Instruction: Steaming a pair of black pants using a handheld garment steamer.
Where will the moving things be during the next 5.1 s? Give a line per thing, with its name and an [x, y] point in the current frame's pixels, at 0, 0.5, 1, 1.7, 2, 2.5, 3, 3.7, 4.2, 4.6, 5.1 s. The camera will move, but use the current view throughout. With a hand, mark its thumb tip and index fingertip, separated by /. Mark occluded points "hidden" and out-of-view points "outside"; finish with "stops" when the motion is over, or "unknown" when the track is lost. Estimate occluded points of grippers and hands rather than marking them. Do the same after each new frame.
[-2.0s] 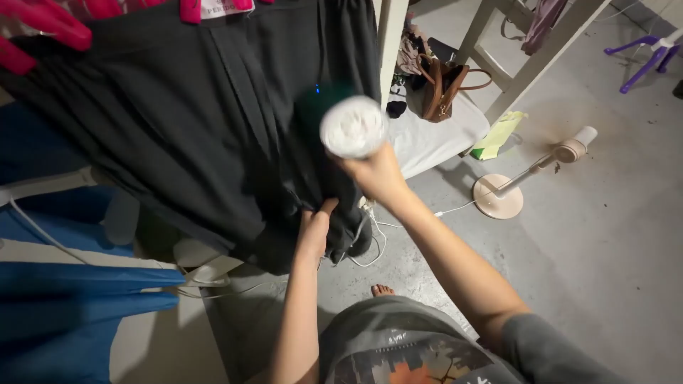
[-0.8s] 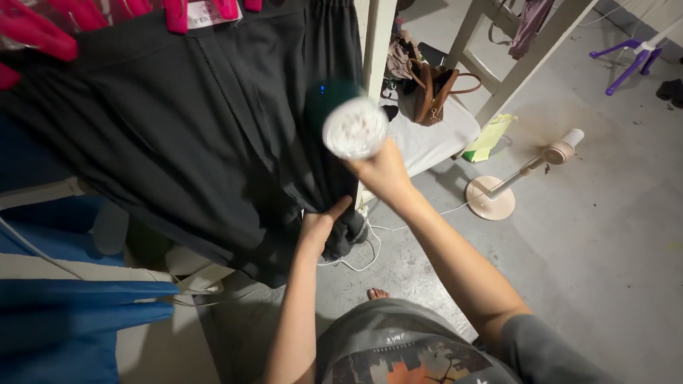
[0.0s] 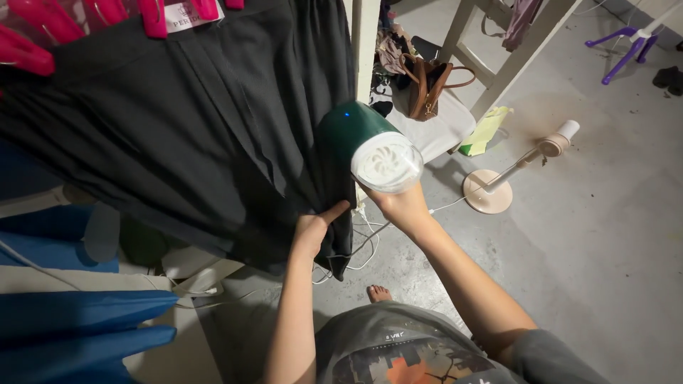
green and white handheld garment steamer: [369, 149] [395, 139] [353, 84] [358, 68] [331, 155] [335, 71] [326, 156] [327, 92] [308, 167] [285, 103] [280, 128]
black pants: [203, 128] [209, 130] [211, 138] [210, 142] [197, 131] [205, 132] [213, 122] [215, 137] [214, 124] [206, 128] [210, 148]
left hand: [345, 204]/[336, 191] [328, 197]/[322, 191] [344, 213]/[334, 199] [340, 220]/[333, 204] [311, 215]/[311, 201] [287, 215]/[289, 206] [316, 222]/[311, 210] [319, 231]/[309, 215] [286, 229]/[289, 220] [308, 234]/[310, 241] [304, 235]/[305, 242]
right hand: [358, 181]/[363, 163] [374, 171]/[380, 154] [336, 129]/[341, 103] [335, 113]/[341, 90] [327, 187]/[329, 160] [323, 111]/[326, 88] [325, 190]/[324, 168] [324, 131]/[322, 106] [311, 195]/[309, 168] [280, 146]/[278, 124] [280, 167]/[277, 145]

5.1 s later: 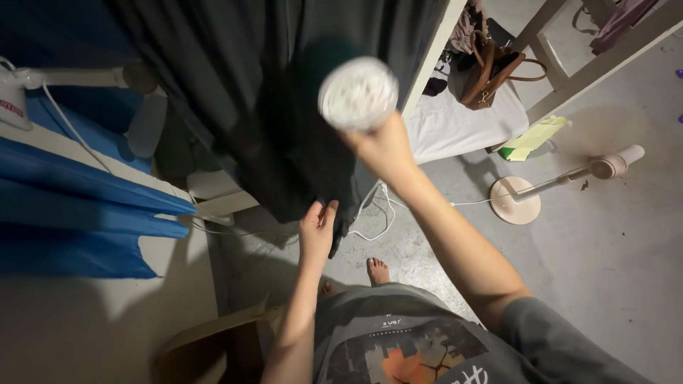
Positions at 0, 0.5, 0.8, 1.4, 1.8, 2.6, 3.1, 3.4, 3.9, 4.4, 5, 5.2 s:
green and white handheld garment steamer: [346, 86] [330, 134] [324, 156] [329, 167] [333, 153] [368, 149] [362, 108] [360, 145] [349, 77] [326, 39] [298, 58] [284, 34]
black pants: [277, 91] [269, 88] [268, 78] [285, 64] [282, 64] [294, 64] [284, 73] [289, 75] [269, 84] [245, 111] [260, 109] [259, 112]
left hand: [335, 204]/[333, 211] [339, 207]/[329, 206] [347, 207]/[341, 207] [347, 202]/[345, 190] [354, 208]/[352, 203] [357, 200]/[348, 190] [357, 233]/[356, 232] [289, 206]/[280, 195] [235, 159]/[228, 159] [191, 227]/[207, 207] [233, 237]/[244, 224] [236, 234]/[247, 223]
right hand: [336, 128]/[337, 104] [326, 170]/[338, 136] [334, 185]/[345, 158] [345, 196]/[354, 175] [342, 184]/[358, 157] [366, 187]/[377, 162] [354, 144]/[356, 124] [355, 175]/[358, 156] [331, 120]/[341, 89] [305, 90]/[310, 63] [292, 108]/[286, 83] [266, 84]/[272, 56]

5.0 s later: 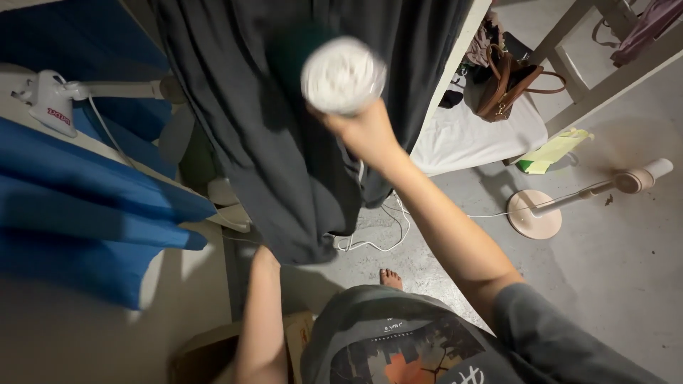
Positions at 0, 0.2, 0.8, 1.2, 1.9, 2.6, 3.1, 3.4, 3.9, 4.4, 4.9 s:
green and white handheld garment steamer: [329, 70] [319, 49] [340, 40] [319, 55] [340, 175] [342, 175] [333, 176] [317, 94] [277, 165] [269, 186] [246, 162]
black pants: [288, 117] [287, 121] [288, 119] [287, 121] [288, 106] [284, 108] [282, 109] [277, 131] [280, 107] [283, 116] [278, 117]
left hand: [256, 239]/[266, 228] [258, 236]/[268, 227] [270, 232]/[280, 227] [274, 235]/[276, 230] [268, 236]/[277, 231] [265, 246]/[270, 240] [235, 244]/[270, 230] [267, 247]/[272, 245] [235, 248]/[239, 240] [247, 265]/[260, 261] [244, 281]/[240, 264]
right hand: [322, 116]/[317, 92] [300, 93]/[306, 69] [309, 78]/[316, 59] [302, 97]/[308, 73] [334, 199]/[335, 181] [334, 204]/[337, 190] [324, 205]/[327, 182] [303, 137]/[307, 119] [272, 200]/[273, 173] [267, 222]/[266, 197] [248, 208]/[242, 185]

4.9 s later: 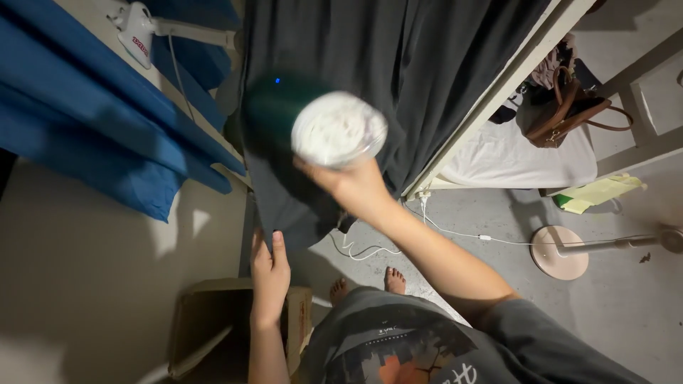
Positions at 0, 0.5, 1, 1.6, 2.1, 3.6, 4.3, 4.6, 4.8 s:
green and white handheld garment steamer: [317, 122] [324, 57] [352, 34] [379, 137] [375, 153] [401, 58] [367, 48] [358, 159] [375, 182]
black pants: [363, 85] [384, 102] [410, 90] [388, 79] [385, 82] [358, 106] [349, 116] [386, 82] [385, 89]
left hand: [277, 233]/[276, 217] [298, 237]/[299, 228] [315, 231]/[318, 227] [309, 216]/[316, 230] [330, 214]/[326, 218] [334, 226]/[329, 226] [338, 228]/[332, 228] [337, 221]/[333, 221] [348, 234]/[342, 228]
right hand: [306, 164]/[307, 142] [305, 105]/[306, 83] [330, 85]/[332, 62] [370, 171]/[375, 148] [363, 180]/[371, 158] [370, 99]/[379, 77] [343, 88]/[347, 70] [355, 192]/[355, 170] [369, 210]/[371, 193]

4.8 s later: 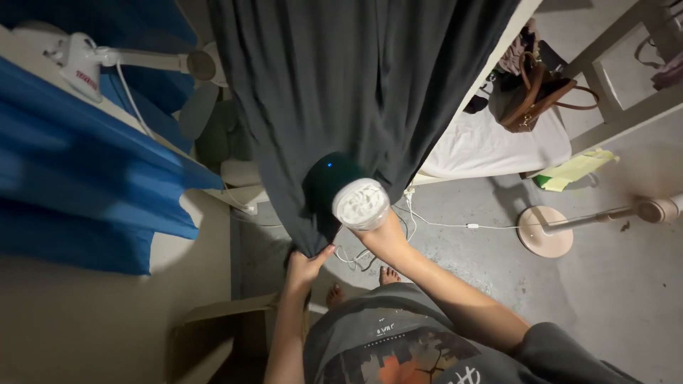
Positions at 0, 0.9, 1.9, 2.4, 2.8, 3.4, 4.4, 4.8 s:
green and white handheld garment steamer: [348, 193] [364, 149] [373, 161] [355, 196] [318, 189] [307, 194] [343, 167] [356, 131]
black pants: [347, 96] [334, 94] [327, 99] [327, 104] [341, 104] [353, 104] [366, 99] [350, 87]
left hand: [331, 247]/[324, 241] [340, 243]/[337, 237] [333, 249]/[329, 242] [312, 249]/[310, 242] [289, 257]/[293, 260] [299, 261]/[300, 274] [306, 246]/[309, 237] [330, 247]/[326, 249]
right hand: [346, 221]/[346, 204] [356, 180]/[358, 162] [359, 186]/[364, 173] [348, 224]/[351, 206] [314, 219]/[316, 195] [306, 227]/[303, 209] [336, 195]/[336, 177] [343, 165]/[344, 147]

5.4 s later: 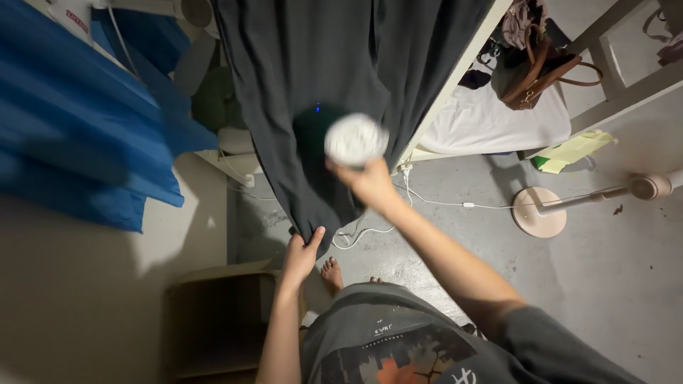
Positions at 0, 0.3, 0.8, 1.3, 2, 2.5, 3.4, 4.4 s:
green and white handheld garment steamer: [343, 135] [354, 77] [351, 186] [356, 135] [346, 129] [308, 225] [294, 157] [287, 226]
black pants: [336, 80] [321, 92] [336, 90] [330, 91] [296, 117] [293, 118] [317, 118] [306, 126]
left hand: [321, 227]/[319, 226] [320, 229]/[320, 229] [329, 231]/[326, 232] [328, 247]/[328, 244] [321, 269]/[315, 264] [296, 278]/[300, 280] [300, 282]/[300, 283] [288, 282]/[289, 287]
right hand: [332, 166]/[334, 149] [337, 113]/[342, 98] [346, 212]/[347, 198] [344, 159]/[349, 145] [332, 157]/[337, 143] [304, 251]/[304, 234] [284, 183]/[290, 171] [284, 254]/[283, 238]

